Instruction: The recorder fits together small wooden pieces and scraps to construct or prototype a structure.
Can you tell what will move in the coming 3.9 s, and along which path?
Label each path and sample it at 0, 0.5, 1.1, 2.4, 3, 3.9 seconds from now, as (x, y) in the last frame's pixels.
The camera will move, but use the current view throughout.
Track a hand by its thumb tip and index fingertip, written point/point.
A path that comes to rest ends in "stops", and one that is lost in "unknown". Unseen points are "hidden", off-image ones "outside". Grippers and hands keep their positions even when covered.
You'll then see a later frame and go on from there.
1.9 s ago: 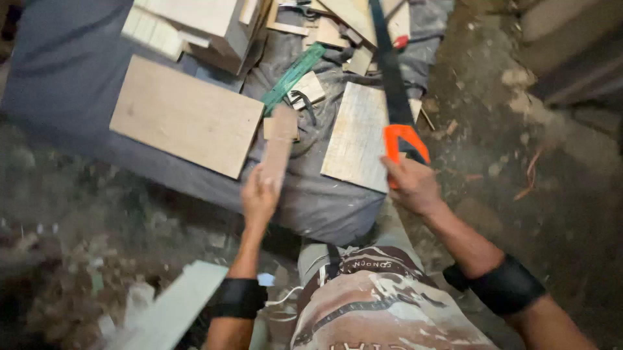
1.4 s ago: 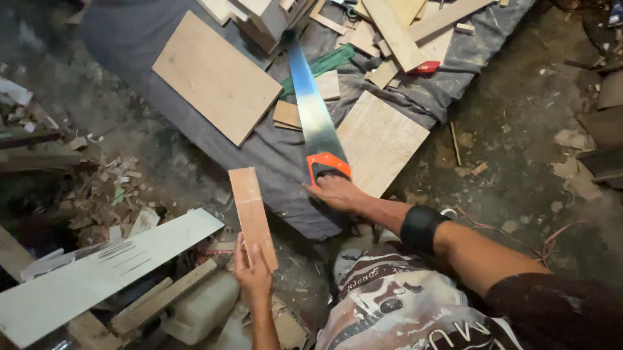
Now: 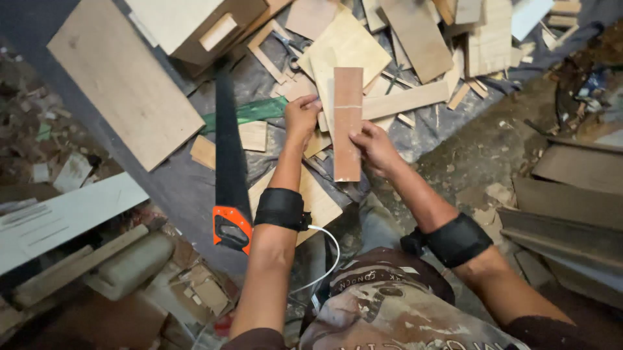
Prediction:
reddish-brown wooden strip: (348, 124) (421, 97) (306, 187) (308, 235) (296, 218) (274, 176)
small sandpaper sheet: hidden (271, 128) (285, 214) (294, 201) (291, 202) (282, 199)
long pale yellow plank: (324, 86) (395, 53) (418, 117) stops
left hand: (320, 104)/(316, 96) (245, 123)/(244, 114) (272, 213)/(274, 203) (295, 223)/(288, 201) (295, 221)/(293, 203) (286, 219)/(288, 210)
right hand: (351, 134)/(346, 128) (420, 114)/(429, 102) (308, 194)/(306, 190) (322, 254)/(311, 232) (303, 230)/(296, 211) (286, 192)/(276, 172)

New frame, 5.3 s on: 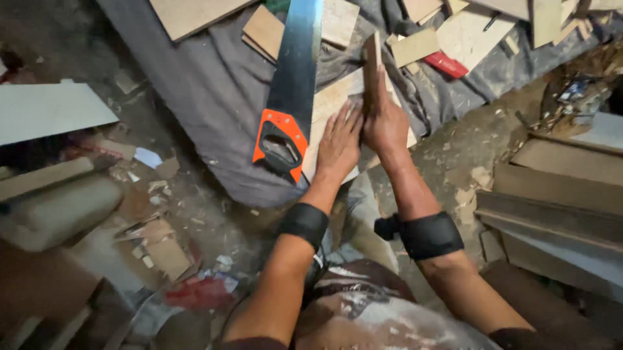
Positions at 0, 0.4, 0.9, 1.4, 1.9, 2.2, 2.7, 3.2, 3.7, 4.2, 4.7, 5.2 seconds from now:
reddish-brown wooden strip: (373, 80) (375, 125) (376, 122) (378, 78) (374, 74) (375, 72) (373, 58) (376, 85) (380, 145) (397, 174) (385, 148) (382, 134)
small sandpaper sheet: (356, 105) (370, 112) (370, 117) (359, 102) (357, 105) (356, 106) (356, 103) (361, 107) (371, 111) (376, 114) (373, 112) (367, 112)
left hand: (359, 130)/(362, 105) (363, 133)/(364, 106) (360, 138)/(362, 114) (357, 137)/(360, 116) (359, 135)/(358, 124) (360, 134)/(358, 118) (355, 136)/(355, 123) (360, 136)/(362, 110) stops
right hand: (367, 110)/(384, 73) (374, 151)/(383, 116) (370, 145)/(388, 111) (372, 109)/(389, 68) (374, 72)/(387, 42) (372, 89)/(388, 40) (370, 69)/(387, 30) (370, 127)/(386, 91) (385, 185)/(392, 151) (392, 198)/(418, 168) (387, 174)/(399, 143) (381, 159)/(397, 127)

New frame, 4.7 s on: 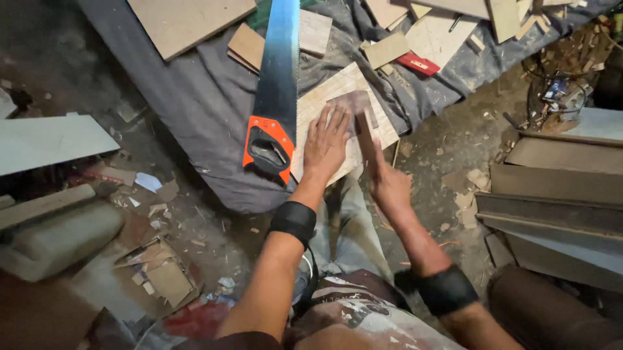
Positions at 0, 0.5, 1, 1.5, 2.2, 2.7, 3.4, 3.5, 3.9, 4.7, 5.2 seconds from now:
reddish-brown wooden strip: (368, 146) (362, 132) (353, 59) (356, 112) (362, 156) (368, 136) (361, 148) (362, 146) (353, 124) (367, 156) (389, 156)
small sandpaper sheet: (352, 113) (345, 111) (338, 110) (341, 109) (348, 115) (341, 115) (341, 113) (343, 113) (336, 119) (341, 116) (349, 119)
left hand: (348, 137)/(346, 112) (344, 137)/(345, 113) (341, 137)/(340, 120) (344, 137)/(343, 115) (345, 139)/(343, 115) (342, 140)/(336, 115) (339, 142)/(331, 117) (339, 144)/(331, 117) (338, 144)/(333, 116) (337, 145)/(333, 124) (333, 142)/(336, 124)
right hand: (373, 172)/(379, 139) (364, 157)/(375, 123) (352, 83)/(359, 44) (354, 131)/(369, 99) (367, 180)/(373, 147) (356, 152)/(366, 128) (359, 170)/(357, 143) (358, 165)/(357, 145) (347, 134)/(346, 114) (378, 153)/(348, 139) (390, 184)/(394, 157)

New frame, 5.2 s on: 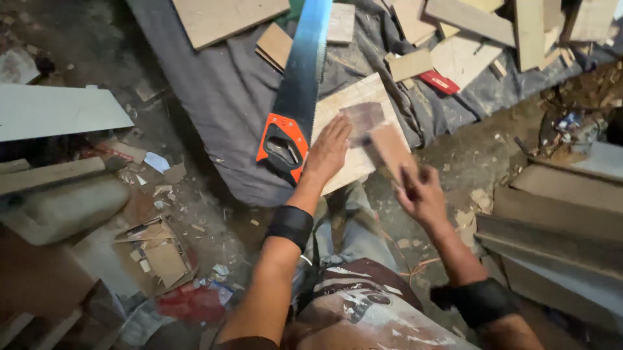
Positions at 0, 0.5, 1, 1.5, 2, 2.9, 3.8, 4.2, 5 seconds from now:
reddish-brown wooden strip: (397, 162) (375, 163) (375, 159) (375, 147) (363, 103) (419, 196) (423, 143) (410, 142) (422, 139)
small sandpaper sheet: (363, 122) (360, 117) (362, 112) (356, 109) (341, 111) (360, 112) stops
left hand: (344, 142)/(349, 124) (347, 141)/(348, 117) (348, 144)/(347, 120) (348, 145)/(346, 126) (336, 147)/(344, 127) (347, 137)/(346, 124) (388, 175)/(385, 160) (379, 185)/(382, 158) (394, 172)/(399, 172)
right hand: (395, 190)/(402, 164) (369, 184)/(379, 160) (359, 159)/(366, 140) (357, 142)/(362, 123) (347, 94)/(353, 74) (434, 172)/(412, 164) (459, 118)/(411, 118) (444, 116)/(402, 118) (441, 131)/(436, 138)

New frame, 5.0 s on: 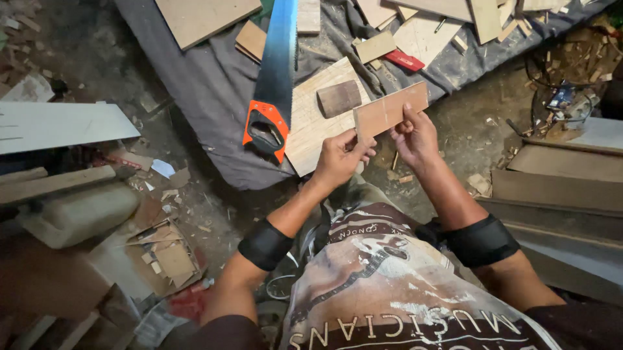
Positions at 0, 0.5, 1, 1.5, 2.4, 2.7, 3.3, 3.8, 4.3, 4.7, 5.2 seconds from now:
reddish-brown wooden strip: (391, 110) (391, 109) (426, 97) (378, 98) (355, 79) (363, 110) (357, 64) (357, 62) (362, 70) (431, 109) (427, 101)
left hand: (366, 139)/(372, 140) (348, 131)/(356, 130) (342, 122)/(339, 109) (332, 117)/(336, 96) (327, 119)/(330, 90) (330, 114)/(331, 89) (327, 116)/(330, 90) (331, 116)/(331, 100) (330, 117)/(331, 97) (337, 116)/(334, 90) (337, 115)/(331, 88)
right hand: (410, 103)/(408, 111) (414, 104)/(411, 102) (381, 112)/(379, 117) (350, 104)/(354, 102) (335, 88)/(336, 90) (341, 108)/(341, 108) (337, 76)/(340, 79) (342, 73)/(341, 80) (339, 80)/(342, 85) (388, 130)/(387, 137) (380, 117)/(383, 101)

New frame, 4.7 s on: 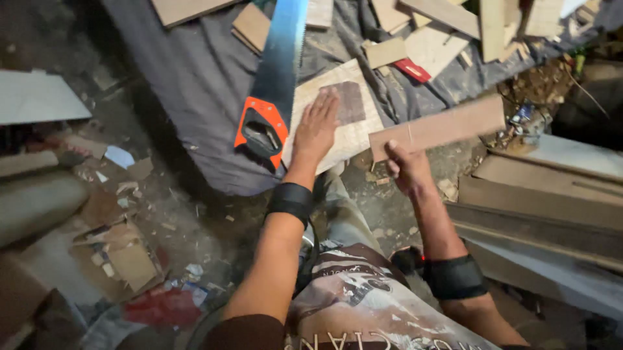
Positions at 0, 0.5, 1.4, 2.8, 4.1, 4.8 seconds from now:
reddish-brown wooden strip: (437, 127) (436, 119) (370, 88) (361, 107) (366, 107) (416, 91)
left hand: (338, 124)/(337, 96) (337, 122)/(334, 93) (325, 121)/(332, 95) (327, 118)/(333, 90) (318, 120)/(329, 99) (328, 114)/(329, 101)
right hand: (392, 144)/(389, 151) (387, 131)/(390, 113) (348, 95)/(350, 98) (342, 108)/(340, 104) (342, 109)/(341, 115) (388, 93)/(379, 92)

